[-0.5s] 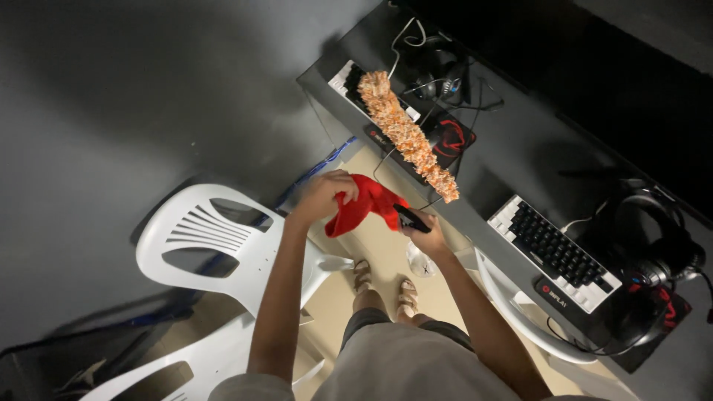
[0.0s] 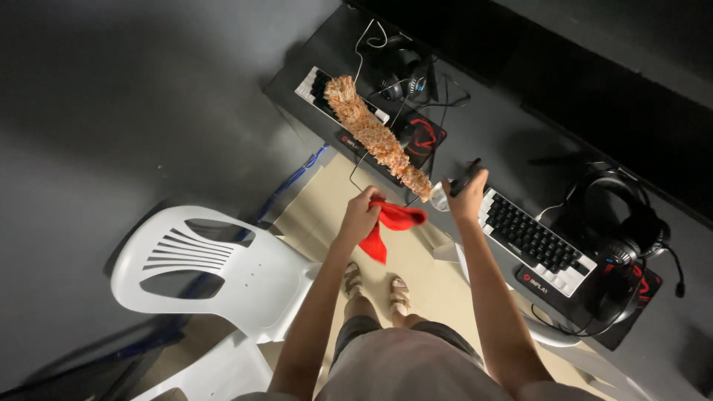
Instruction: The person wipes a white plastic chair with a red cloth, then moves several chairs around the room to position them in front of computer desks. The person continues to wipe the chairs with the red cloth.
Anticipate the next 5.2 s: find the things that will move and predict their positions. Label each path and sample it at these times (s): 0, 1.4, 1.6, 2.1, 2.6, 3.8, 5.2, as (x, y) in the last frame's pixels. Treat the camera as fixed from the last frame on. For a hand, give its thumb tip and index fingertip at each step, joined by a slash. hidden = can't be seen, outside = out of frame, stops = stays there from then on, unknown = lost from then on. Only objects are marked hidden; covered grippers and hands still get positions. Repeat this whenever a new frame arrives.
red cloth: (385, 223) (281, 281) (258, 296) (183, 214) (182, 210) (146, 246) (159, 230)
left hand: (377, 205)/(382, 197) (256, 286)/(247, 271) (235, 305)/(232, 294) (149, 281)/(134, 279) (111, 275)/(115, 273) (112, 308)/(129, 292) (146, 253)/(114, 249)
right hand: (442, 179)/(470, 164) (289, 261)/(286, 264) (259, 276)/(259, 278) (179, 232)/(185, 231) (179, 226)/(187, 221) (150, 258)/(139, 246) (173, 245)/(171, 241)

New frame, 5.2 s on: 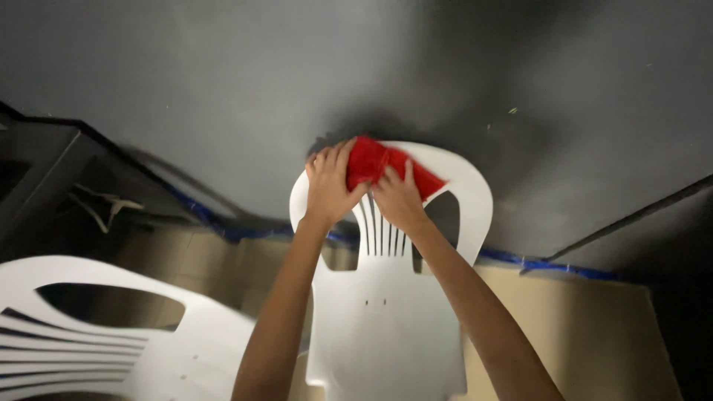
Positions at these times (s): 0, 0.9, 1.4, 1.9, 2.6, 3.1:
red cloth: (384, 167) (392, 160) (427, 157) (432, 181) (480, 195) (455, 269)
left hand: (368, 180)/(353, 137) (407, 174)/(375, 128) (410, 184)/(379, 142) (425, 238)/(410, 206) (419, 245)/(427, 214) (410, 259)/(421, 237)
right hand: (375, 195)/(377, 190) (381, 190)/(375, 168) (417, 181)/(414, 171) (423, 192)/(417, 178) (467, 216)/(469, 194) (443, 285)/(448, 269)

